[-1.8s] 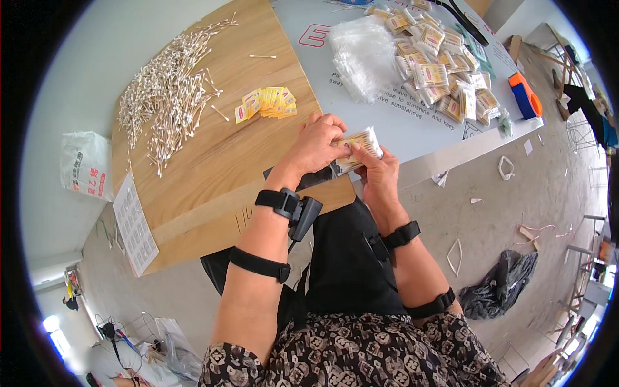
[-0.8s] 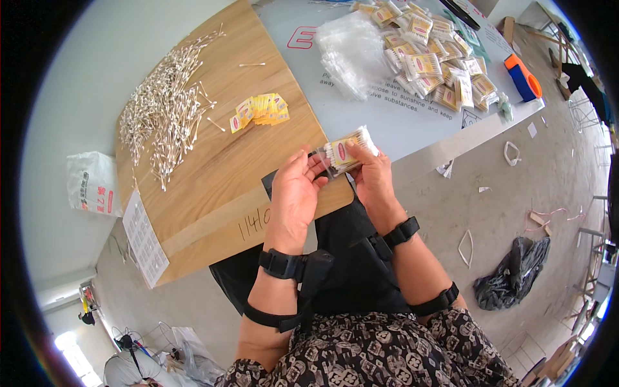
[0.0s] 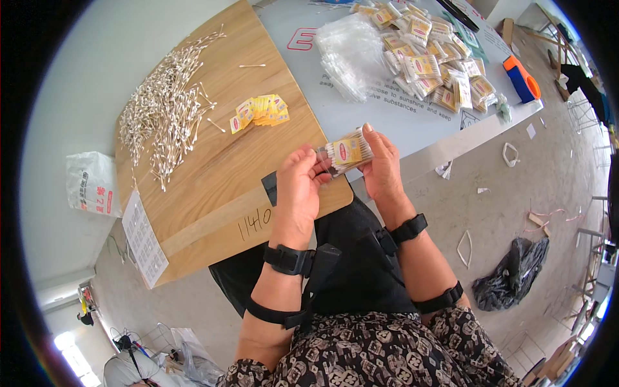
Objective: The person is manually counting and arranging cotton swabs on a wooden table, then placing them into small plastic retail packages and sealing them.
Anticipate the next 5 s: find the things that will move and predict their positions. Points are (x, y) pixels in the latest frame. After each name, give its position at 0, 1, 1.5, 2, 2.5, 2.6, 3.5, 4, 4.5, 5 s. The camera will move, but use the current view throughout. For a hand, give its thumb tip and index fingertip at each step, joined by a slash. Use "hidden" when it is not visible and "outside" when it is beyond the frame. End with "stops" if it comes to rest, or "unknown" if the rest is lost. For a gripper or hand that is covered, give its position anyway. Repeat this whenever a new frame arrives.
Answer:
clear packet of cotton swabs with yellow label: (346, 152) (366, 165) (286, 193) (282, 206) (287, 205) (289, 207) (282, 211) (282, 208) (278, 212) (275, 216)
left hand: (308, 151)/(311, 145) (335, 165)/(332, 139) (273, 197)/(269, 193) (279, 206)/(273, 203) (281, 200)/(280, 204) (283, 203)/(280, 208) (270, 206)/(270, 205) (270, 206)/(267, 205) (266, 213)/(266, 210) (265, 215)/(265, 214)
right hand: (369, 125)/(356, 131) (364, 133)/(357, 146) (302, 181)/(296, 164) (291, 204)/(283, 199) (292, 198)/(296, 195) (293, 201)/(298, 199) (289, 202)/(291, 201) (290, 201)/(290, 198) (285, 206)/(283, 204) (278, 212)/(276, 211)

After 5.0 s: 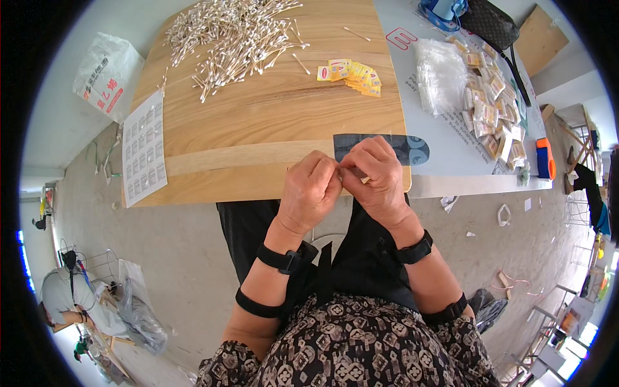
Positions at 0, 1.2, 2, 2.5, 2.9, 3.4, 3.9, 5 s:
clear packet of cotton swabs with yellow label: (342, 175) (357, 178) (356, 182) (354, 185) (354, 188) (360, 192) (362, 213) (343, 227)
left hand: (328, 170)/(334, 168) (348, 184)/(351, 170) (336, 182)/(341, 177) (341, 191)/(348, 177) (339, 189)/(343, 181) (325, 176)/(328, 167) (371, 226)/(360, 205) (372, 246)/(364, 228)
right hand: (345, 172)/(349, 170) (362, 184)/(363, 171) (373, 181)/(377, 180) (360, 192)/(361, 176) (360, 194)/(360, 181) (380, 197)/(373, 185) (357, 242)/(349, 207) (344, 240)/(347, 231)

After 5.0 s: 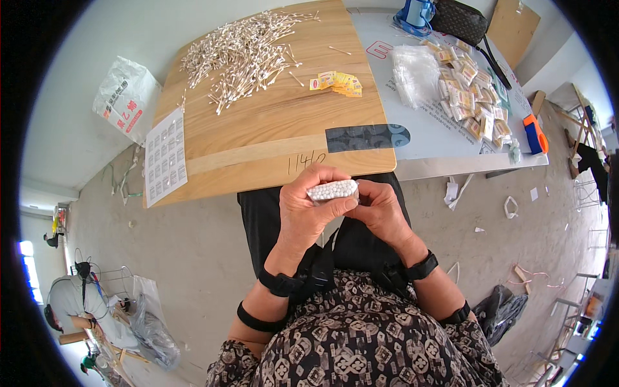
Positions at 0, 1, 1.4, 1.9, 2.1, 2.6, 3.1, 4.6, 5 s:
clear packet of cotton swabs with yellow label: (333, 191) (344, 170) (347, 172) (443, 113) (458, 68) hidden hidden hidden hidden
left hand: (356, 199)/(347, 183) (346, 197)/(348, 190) (341, 198)/(341, 196) (337, 190)/(332, 196) (338, 192)/(335, 197) (302, 153)/(300, 155) (276, 113)/(268, 104) (380, 174)/(376, 178) (377, 173)/(376, 178)
right hand: (338, 208)/(339, 201) (349, 198)/(344, 193) (362, 195)/(365, 201) (450, 124)/(447, 126) (467, 77)/(462, 77) (398, 125)/(398, 125) (375, 127)/(377, 126) (377, 182)/(378, 185) (376, 182)/(379, 182)

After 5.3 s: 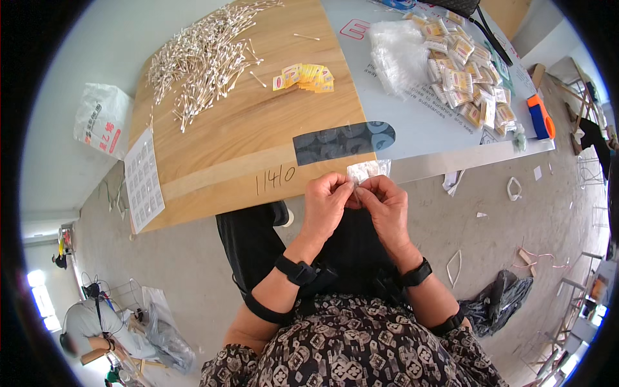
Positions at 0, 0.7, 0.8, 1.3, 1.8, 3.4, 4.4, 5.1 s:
small empty clear plastic bag: (368, 173) (370, 171) (377, 170) (406, 135) (405, 123) (372, 133) stops
small bunch of cotton swabs: hidden hidden hidden hidden hidden hidden (221, 87) (238, 138)
left hand: (352, 182)/(356, 188) (349, 181)/(349, 188) (355, 173)/(356, 175) (389, 126)/(395, 122) (381, 119)/(385, 118) (357, 119)/(350, 120) (243, 95)/(231, 82) (251, 159)/(249, 138)
right hand: (358, 189)/(361, 191) (370, 184)/(373, 189) (367, 187)/(375, 189) (408, 150)/(413, 150) (397, 141)/(402, 140) (363, 155)/(367, 159) (320, 170)/(323, 166) (302, 160)/(302, 149)

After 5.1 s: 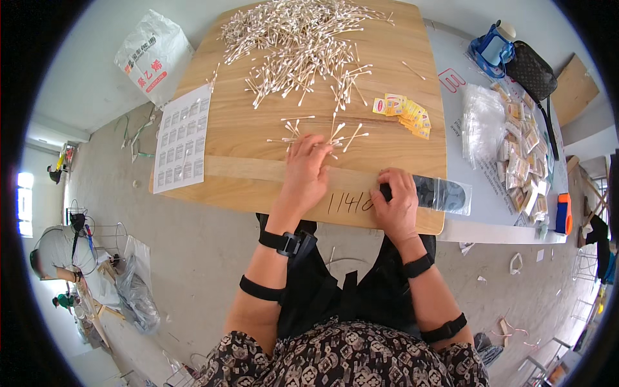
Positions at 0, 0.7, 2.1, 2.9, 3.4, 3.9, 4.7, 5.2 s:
small bunch of cotton swabs: (317, 141) (310, 142) (310, 158) (323, 157) (326, 158) (326, 160) (356, 184) (356, 184)
left hand: (322, 168)/(330, 146) (308, 149)/(306, 139) (304, 165)/(303, 156) (324, 163)/(322, 148) (325, 164)/(323, 152) (326, 164)/(325, 154) (345, 153)/(343, 148) (284, 142)/(279, 134)
right hand: (377, 191)/(382, 181) (367, 190)/(373, 186) stops

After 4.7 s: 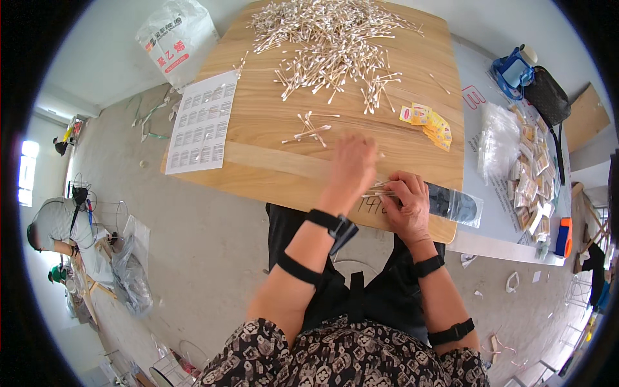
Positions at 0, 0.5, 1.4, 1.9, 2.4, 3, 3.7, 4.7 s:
small bunch of cotton swabs: (375, 187) (376, 187) (375, 187) (375, 188) (374, 189) (389, 179) (392, 186) (401, 183)
left hand: (366, 155)/(365, 150) (306, 138)/(303, 129) (328, 153)/(325, 148) (333, 161)/(333, 153) (340, 163)/(340, 159) (394, 193)/(386, 156) (395, 208)/(391, 167) (396, 192)/(398, 155)
right hand: (385, 198)/(389, 189) (385, 198)/(389, 189) (384, 198)/(389, 190) (385, 197)/(390, 190) (385, 198)/(391, 187) (419, 181)/(421, 171) (425, 177)/(423, 169) (446, 172)/(430, 159)

